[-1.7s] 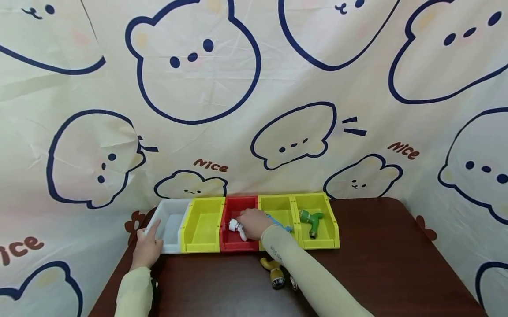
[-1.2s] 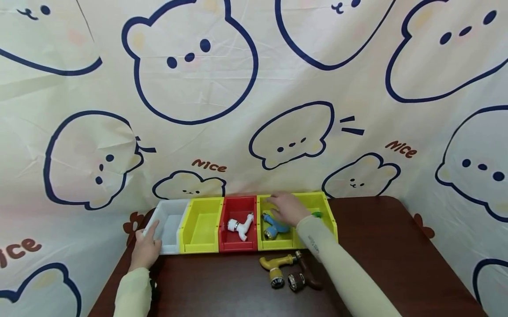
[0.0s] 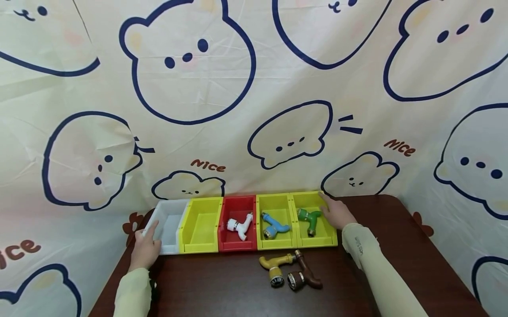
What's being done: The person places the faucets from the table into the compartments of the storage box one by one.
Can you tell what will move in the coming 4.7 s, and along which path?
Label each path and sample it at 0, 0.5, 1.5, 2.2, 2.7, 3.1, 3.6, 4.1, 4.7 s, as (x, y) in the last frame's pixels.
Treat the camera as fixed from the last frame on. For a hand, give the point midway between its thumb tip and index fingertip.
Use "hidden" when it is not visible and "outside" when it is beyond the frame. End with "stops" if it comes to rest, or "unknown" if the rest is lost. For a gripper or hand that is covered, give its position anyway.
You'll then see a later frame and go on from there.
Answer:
yellow faucet: (275, 264) (275, 264) (275, 264) (275, 264) (286, 261) (286, 263) (283, 269) (277, 266) (238, 221)
left hand: (150, 231) (151, 230) (254, 241) (281, 278) (279, 277) (277, 281) (275, 287) (268, 284) (234, 239)

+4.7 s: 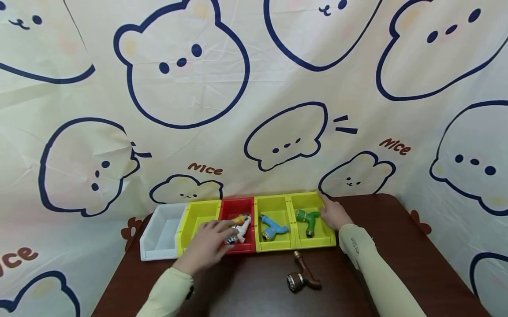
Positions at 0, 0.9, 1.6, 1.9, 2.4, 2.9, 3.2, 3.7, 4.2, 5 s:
yellow faucet: (234, 223) (180, 213) (170, 217) (172, 222) (172, 224) (174, 224) (175, 225) (175, 226) (174, 229) (173, 233)
left hand: (232, 241) (180, 224) (170, 230) (170, 234) stops

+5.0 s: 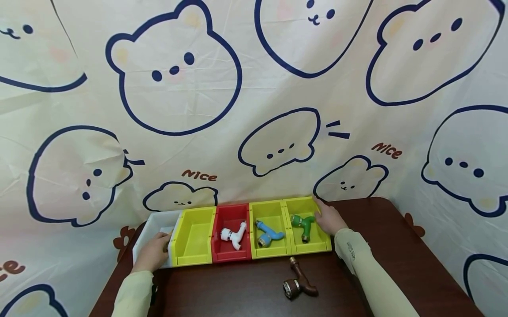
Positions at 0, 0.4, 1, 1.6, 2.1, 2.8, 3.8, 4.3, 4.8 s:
left hand: (167, 243) (166, 244) (165, 246) (165, 245) (162, 235) (244, 232) (298, 291) (300, 290) (296, 296)

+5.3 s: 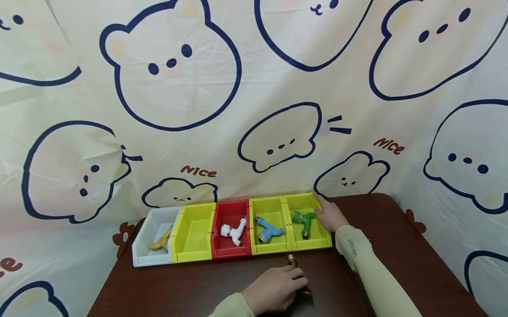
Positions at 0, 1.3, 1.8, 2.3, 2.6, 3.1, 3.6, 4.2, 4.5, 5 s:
brown faucet: (299, 277) (227, 220) (203, 215) (198, 219) (198, 222) (201, 226) (201, 229) stops
left hand: (297, 291) (227, 231) (203, 224) (196, 227) (196, 232) (199, 237) (199, 238) stops

